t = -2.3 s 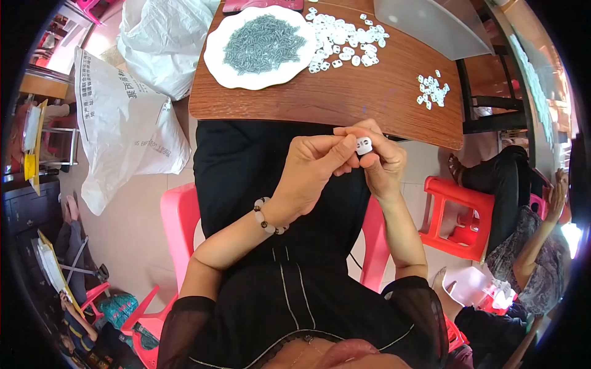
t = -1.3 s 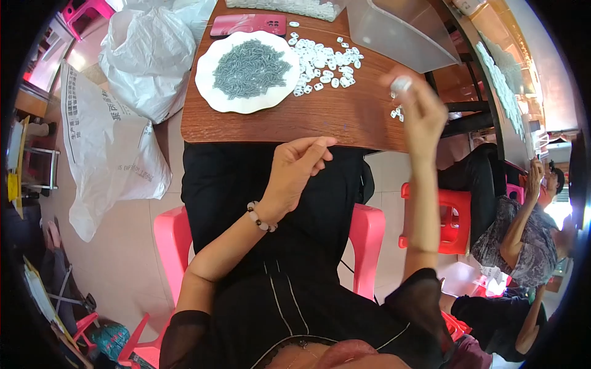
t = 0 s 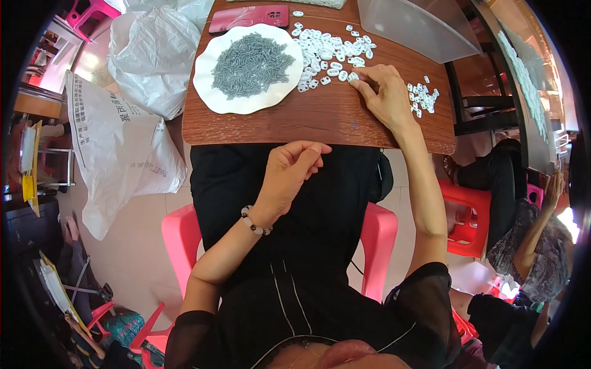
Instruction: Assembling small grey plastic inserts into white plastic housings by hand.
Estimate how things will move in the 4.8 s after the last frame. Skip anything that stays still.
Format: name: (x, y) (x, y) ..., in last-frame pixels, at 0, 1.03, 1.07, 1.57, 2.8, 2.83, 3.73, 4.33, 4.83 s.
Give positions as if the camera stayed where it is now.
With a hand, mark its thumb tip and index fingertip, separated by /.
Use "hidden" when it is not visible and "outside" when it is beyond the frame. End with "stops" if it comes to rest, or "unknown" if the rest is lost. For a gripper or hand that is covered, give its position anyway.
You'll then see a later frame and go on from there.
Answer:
small white plastic insert: hidden hidden hidden (338, 149) (329, 123) (329, 126) (338, 141) stops
left hand: (319, 146)/(329, 151) (329, 154)/(331, 147) (328, 154)/(331, 148) (286, 103)/(285, 93) (303, 100)/(306, 104) (307, 104)/(310, 109) (331, 135)/(331, 138) (330, 139)/(329, 141) (324, 134)/(330, 138)
right hand: (358, 83)/(359, 72) (342, 148)/(334, 152) (342, 149)/(333, 151) (341, 149)/(337, 147) (334, 125)/(330, 126) (335, 127)/(331, 129) (342, 143)/(341, 148) stops

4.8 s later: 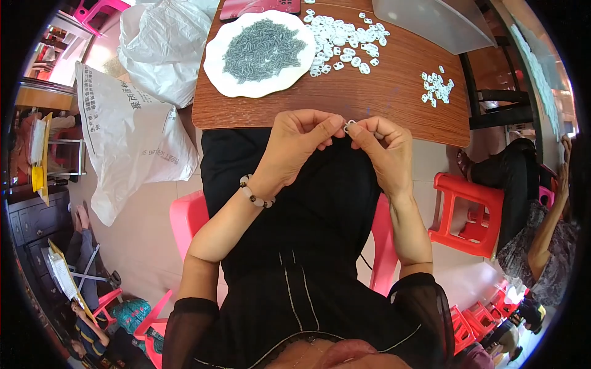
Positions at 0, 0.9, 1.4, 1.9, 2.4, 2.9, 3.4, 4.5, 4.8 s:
small white plastic insert: (350, 126) (347, 127) (350, 127) (347, 129) (391, 117) (388, 117) (373, 121) (359, 134) (358, 134)
white oval plastic housing: (356, 62) (356, 62) (356, 62) (356, 62) (356, 62) (355, 66) (349, 102) (347, 121) (346, 121)
small grey metal spring: hidden (341, 123) (344, 120) (342, 124) (386, 109) (384, 109) (368, 114) (352, 128) (352, 128)
left hand: (336, 118)/(343, 123) (334, 114)/(342, 126) (335, 115)/(341, 124) (338, 121)/(341, 124) (351, 69)/(352, 57) (352, 71)/(357, 60) (345, 103)/(351, 92) (338, 115)/(347, 114) (337, 115)/(346, 114)
right hand: (353, 128)/(351, 132) (351, 128)/(348, 131) (353, 129)/(351, 132) (351, 130)/(349, 134) (395, 121)/(390, 123) (392, 122)/(388, 122) (377, 124)/(373, 126) (361, 135)/(359, 135) (361, 135)/(358, 135)

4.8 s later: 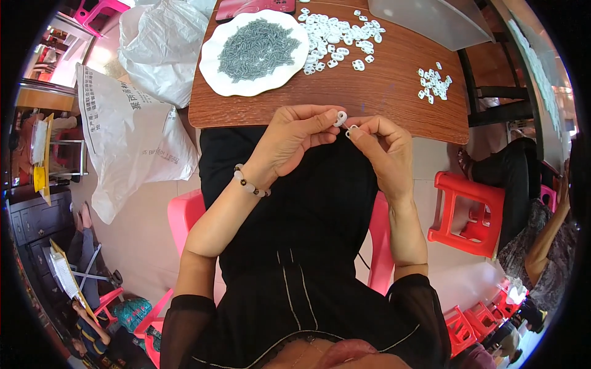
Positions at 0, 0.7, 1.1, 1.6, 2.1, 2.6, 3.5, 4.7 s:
small white plastic insert: (352, 131) (349, 132) (356, 132) (361, 128) (359, 134) (366, 143) (368, 124) outside
white oval plastic housing: (340, 118) (348, 125) (356, 126) (361, 121) (360, 128) (367, 137) (366, 120) outside
left hand: (330, 112)/(340, 112) (340, 119)/(348, 118) (346, 118)/(355, 120) (353, 113)/(354, 123) (355, 121)/(356, 132) (359, 134)/(361, 144) (356, 116)/(363, 128) (336, 119)/(342, 134)
right hand: (354, 132)/(352, 132) (348, 137)/(353, 132) (353, 139)/(360, 133) (356, 135)/(365, 132) (350, 143)/(354, 104) (356, 149)/(356, 119) (372, 131)/(355, 103) outside

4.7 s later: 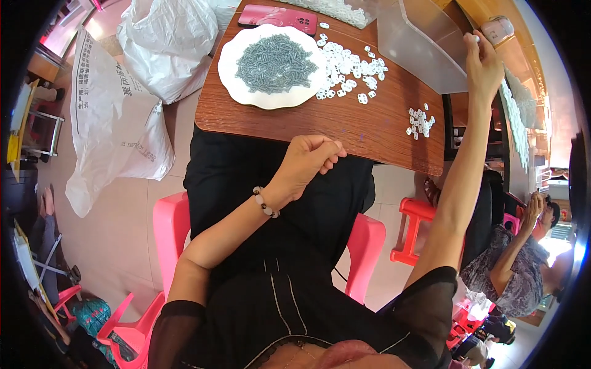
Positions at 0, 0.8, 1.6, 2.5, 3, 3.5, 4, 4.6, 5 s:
small white plastic insert: (363, 98) (363, 98) (354, 128) (363, 136) (359, 140) (363, 136) (357, 131) (363, 128) (352, 127)
white oval plastic housing: (362, 98) (361, 99) (343, 129) (342, 123) stops
left hand: (340, 144)/(342, 158) (337, 143)/(340, 157) (342, 126)/(340, 127) (355, 135)/(353, 142) (350, 140)/(347, 140) (283, 76)/(277, 71) (287, 75)/(282, 72) (291, 61)/(284, 62) (337, 90)/(333, 102)
right hand: (468, 39)/(472, 35) (362, 105)/(363, 92) (357, 127)/(353, 129) (358, 141)/(365, 133) (360, 141)/(360, 141) (363, 136)/(361, 138) (357, 132)/(356, 133) (361, 129)/(359, 129) (342, 127)/(347, 126)

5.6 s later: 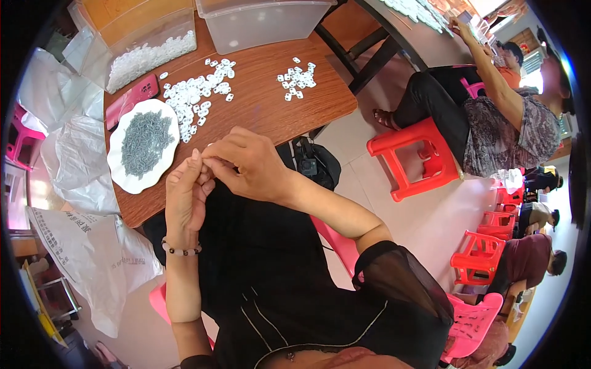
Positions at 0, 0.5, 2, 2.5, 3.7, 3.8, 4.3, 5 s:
small white plastic insert: hidden hidden (220, 164) (219, 167) (216, 167) (217, 164) (216, 166) (224, 149)
small grey metal spring: hidden hidden hidden hidden hidden (210, 167) (212, 167) (217, 151)
left hand: (193, 150)/(204, 164) (199, 160)/(211, 164) (209, 167)/(214, 167) (211, 168)/(215, 168) (207, 168)/(215, 169) (202, 167)/(214, 168) (206, 169)/(213, 168) (207, 166)/(210, 161)
right hand: (215, 159)/(211, 155) (219, 161)/(216, 156) (222, 160)/(227, 163) (221, 162)/(228, 166) (218, 162)/(222, 166) (219, 159)/(224, 164) (218, 160)/(223, 165) (227, 145)/(228, 151)

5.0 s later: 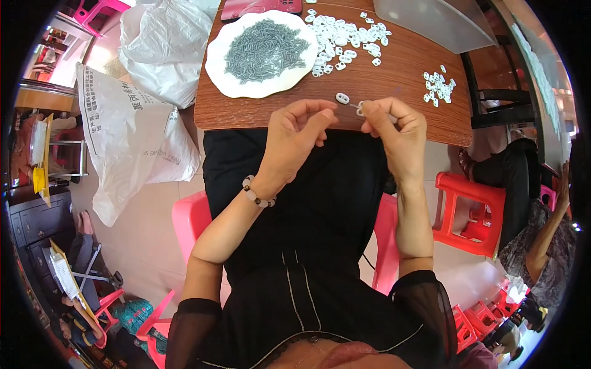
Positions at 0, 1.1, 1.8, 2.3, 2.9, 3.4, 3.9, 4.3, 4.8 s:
small white plastic insert: (361, 109) (364, 110) (342, 126) (342, 125) (340, 125) (334, 128) (344, 134) (347, 137) (349, 143)
white oval plastic housing: (342, 98) (324, 112) (322, 118) (323, 119) (326, 121) (332, 122) (341, 127) (344, 130) (347, 135)
small grey metal spring: (353, 106) (357, 107) (333, 124) (334, 122) (334, 123) hidden hidden hidden hidden
left hand: (334, 113)/(335, 110) (317, 110)/(329, 108) (314, 119)/(324, 107) (315, 120)/(324, 112) (320, 122)/(326, 113) (321, 123)/(332, 116) (328, 121)/(337, 129) (336, 127)/(345, 136) (342, 136)/(348, 143)
right hand: (368, 107)/(363, 113) (372, 107)/(367, 115) (348, 122)/(349, 131) (348, 122)/(348, 130) (344, 122)/(348, 130) (340, 127)/(343, 121) (341, 142)/(329, 110) (344, 146)/(334, 120) (348, 152)/(327, 121)

